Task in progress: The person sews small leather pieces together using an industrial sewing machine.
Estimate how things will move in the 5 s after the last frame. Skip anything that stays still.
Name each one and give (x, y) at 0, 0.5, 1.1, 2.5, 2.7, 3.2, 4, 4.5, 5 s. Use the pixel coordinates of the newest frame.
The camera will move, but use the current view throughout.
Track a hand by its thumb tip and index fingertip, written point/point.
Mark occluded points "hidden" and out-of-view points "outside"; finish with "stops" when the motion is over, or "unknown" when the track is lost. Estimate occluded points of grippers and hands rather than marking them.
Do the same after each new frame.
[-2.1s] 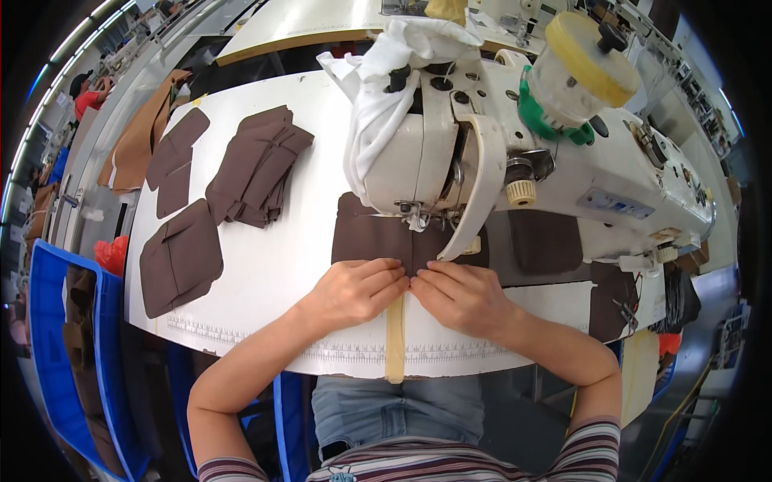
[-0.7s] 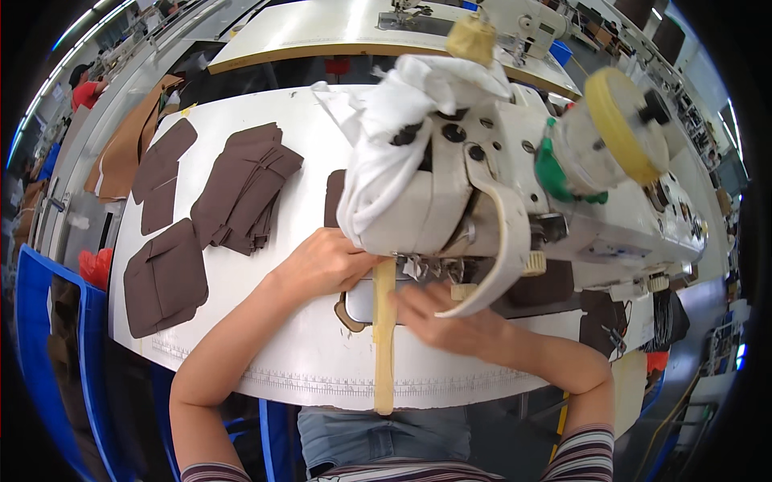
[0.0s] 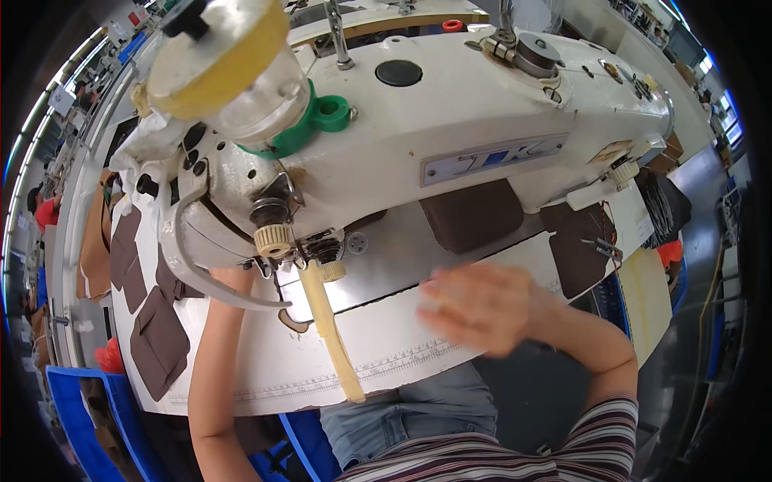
joined brown leather panel: (365, 221) (155, 270) (160, 343) stops
slit brown leather piece: (473, 214) (470, 207) (471, 209) (412, 323) (414, 321) (410, 325) (384, 307) stops
slit brown leather piece: (170, 253) (170, 253) (170, 253) (181, 243) (176, 253) (278, 350) (282, 329) (295, 325) (298, 321)
left hand: (244, 222)/(240, 209) (114, 284)/(107, 288) (159, 291)/(151, 271) (184, 246)/(181, 234) (174, 233)/(174, 226) (290, 310)/(276, 279) (296, 305)/(299, 285) (312, 289)/(315, 271) (314, 284)/(316, 266)
right hand: (445, 321)/(431, 311) (488, 233)/(478, 221) (495, 230)/(483, 215) (408, 286)/(387, 275) (418, 286)/(387, 274) (406, 284)/(379, 267) (361, 269)/(346, 260) (360, 269)/(345, 260) (365, 275)/(349, 266)

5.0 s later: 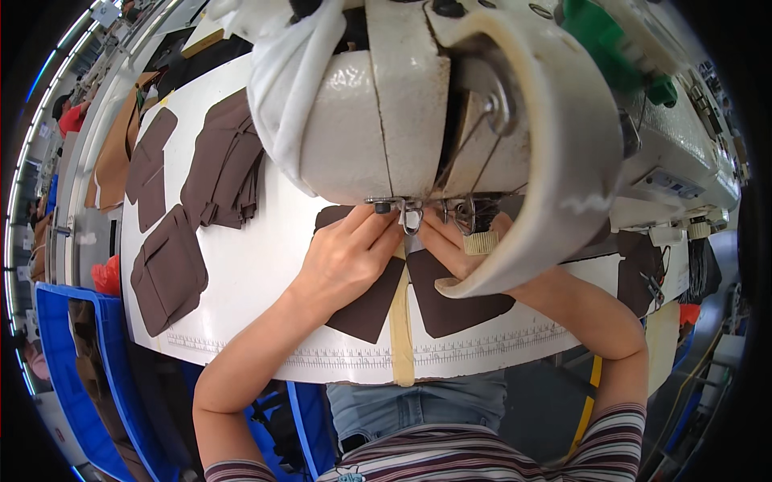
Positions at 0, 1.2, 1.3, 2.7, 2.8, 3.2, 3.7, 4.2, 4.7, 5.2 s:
slit brown leather piece: (456, 289) (456, 280) (456, 280) (453, 237) (460, 242) (456, 247) (457, 238) (456, 237) (459, 240) (461, 234)
slit brown leather piece: (359, 282) (359, 281) (360, 281) (353, 265) (352, 263) (348, 249) (356, 247) (353, 240) (358, 238) (361, 230)
left hand: (382, 241)/(393, 221) (378, 242)/(392, 228) (378, 243)/(393, 228) (355, 216)/(372, 204) (356, 214)/(364, 201) (341, 180)/(350, 159) (345, 280)/(370, 230) (358, 275)/(389, 225) (372, 262)/(392, 227) (387, 248)/(401, 220)
right hand: (443, 244)/(430, 231) (442, 242)/(442, 242) (442, 243)/(442, 242) (465, 281)/(441, 251) (455, 274)/(435, 246) (447, 274)/(428, 243) (443, 253)/(442, 231) (442, 247)/(426, 212) (444, 241)/(427, 213) (442, 241)/(428, 214)

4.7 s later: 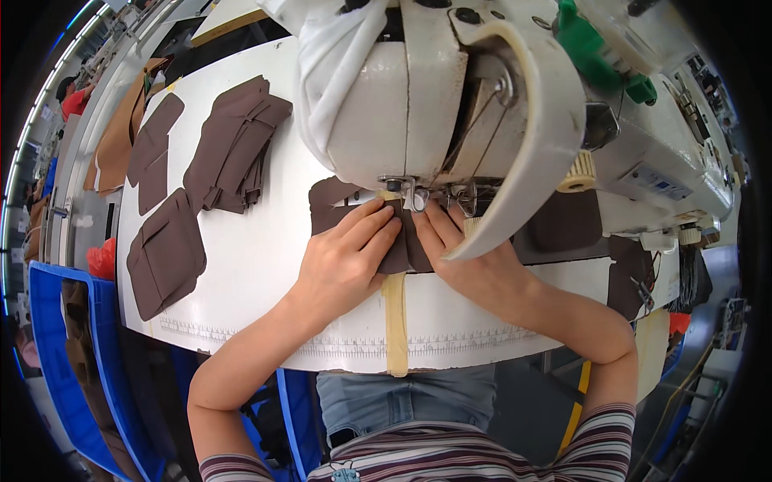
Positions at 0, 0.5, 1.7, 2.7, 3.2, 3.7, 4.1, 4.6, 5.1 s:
slit brown leather piece: (456, 235) (458, 230) (457, 222) (453, 221) (452, 204) (466, 195) (477, 189) (480, 187) (158, 224)
slit brown leather piece: (358, 229) (362, 221) (365, 217) (365, 216) (351, 190) (338, 145) (268, 172) (184, 215) (124, 256)
left hand: (370, 253)/(392, 219) (386, 240)/(401, 213) (387, 258)/(395, 244) (376, 278)/(392, 265) (376, 244)/(391, 233) (370, 215)/(387, 206) (348, 209)/(364, 197) (368, 110)/(361, 101) (100, 235)/(101, 247)
right hand: (441, 236)/(426, 208) (440, 236)/(428, 209) (435, 274)/(429, 259) (433, 276)/(428, 267) (436, 239)/(425, 230) (435, 223)/(417, 204) (498, 272)/(489, 256) (559, 252)/(559, 224) (552, 237)/(557, 211)

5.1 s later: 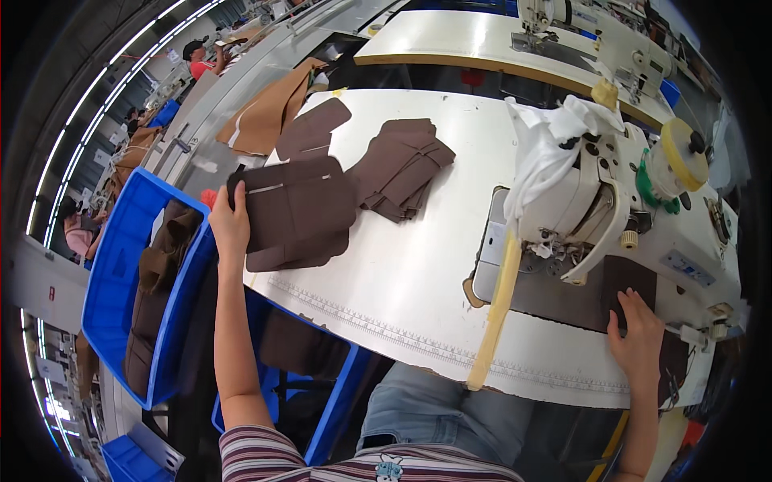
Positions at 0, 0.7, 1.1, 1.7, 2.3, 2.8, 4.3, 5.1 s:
slit brown leather piece: (322, 199) (325, 218) stops
slit brown leather piece: (264, 210) (278, 236) stops
slit brown leather piece: (628, 293) (554, 330) (551, 331) (549, 341) (545, 346) (556, 327) (541, 318) (541, 316)
slit brown leather piece: (388, 166) (394, 171) (440, 210) (442, 267) (442, 267) (442, 287) (473, 290) (475, 289)
left hand: (246, 182)/(239, 192) (386, 172)/(392, 160) (419, 229)/(427, 220) (535, 305)/(542, 291) (536, 303)/(536, 296) (467, 266)/(459, 248) (493, 270)/(499, 263) (497, 272)/(510, 263)
right hand: (614, 316)/(623, 295) (549, 368)/(551, 369) (529, 380)/(540, 369) (579, 316)/(583, 314) (557, 316)/(563, 307) (560, 295)/(557, 279) (537, 285)/(531, 274) (536, 283)/(530, 268)

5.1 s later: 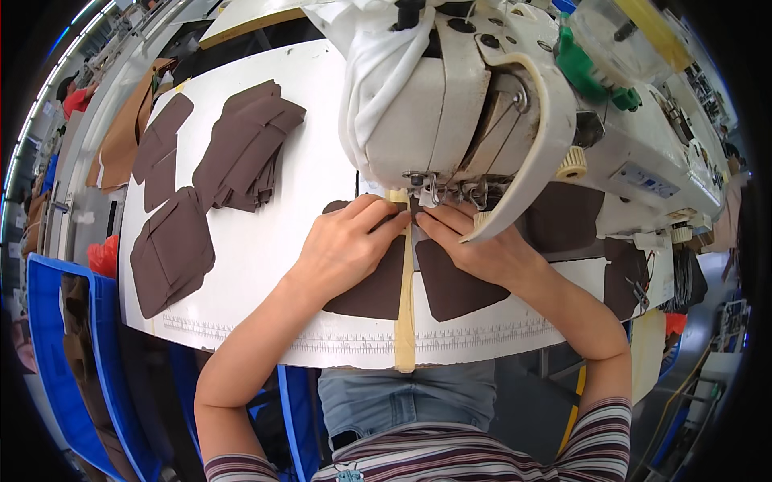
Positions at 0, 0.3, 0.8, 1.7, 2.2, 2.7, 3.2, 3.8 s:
slit brown leather piece: (458, 271) (456, 272) (456, 275) (456, 271) (456, 273) (457, 271) (458, 257) (465, 239)
slit brown leather piece: (364, 264) (363, 267) (372, 265) (372, 261) (373, 261) (373, 261) (372, 251) (370, 244)
left hand: (389, 231)/(401, 216) (386, 227)/(393, 217) (393, 229)/(404, 212) (392, 225)/(405, 208) (390, 229)/(400, 219) (385, 244)/(404, 226) (388, 225)/(407, 210) (373, 214)/(383, 205)
right hand: (442, 230)/(428, 214) (441, 226)/(434, 216) (438, 231)/(435, 224) (440, 227)/(429, 212) (443, 239)/(431, 226) (438, 240)/(429, 227) (441, 223)/(439, 219) (472, 279)/(449, 250)

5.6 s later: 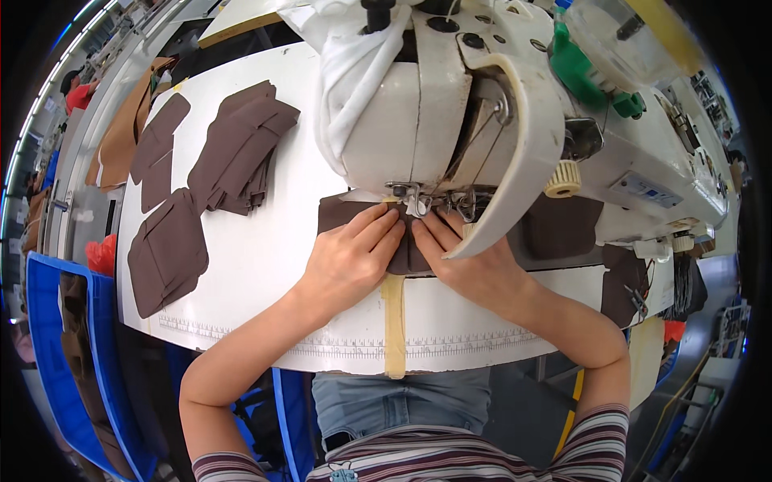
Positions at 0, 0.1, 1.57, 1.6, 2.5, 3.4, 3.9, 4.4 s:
slit brown leather piece: (454, 237) (454, 239) (453, 230) (453, 229) (452, 215) (455, 197) (457, 188) hidden
slit brown leather piece: (362, 234) (364, 234) (366, 225) (366, 225) (352, 199) hidden hidden hidden
left hand: (380, 250)/(398, 223) (383, 245)/(397, 222) (394, 276)/(402, 264) (394, 276)/(403, 264) (384, 253)/(393, 243) (370, 214)/(381, 209) (361, 212)/(368, 202) (337, 131)/(329, 112)
right hand: (438, 243)/(425, 221) (437, 243)/(427, 222) (432, 282)/(427, 270) (432, 283)/(426, 270) (433, 252)/(425, 247) (490, 243)/(492, 230) (533, 202)/(546, 198) (566, 176)/(570, 165)

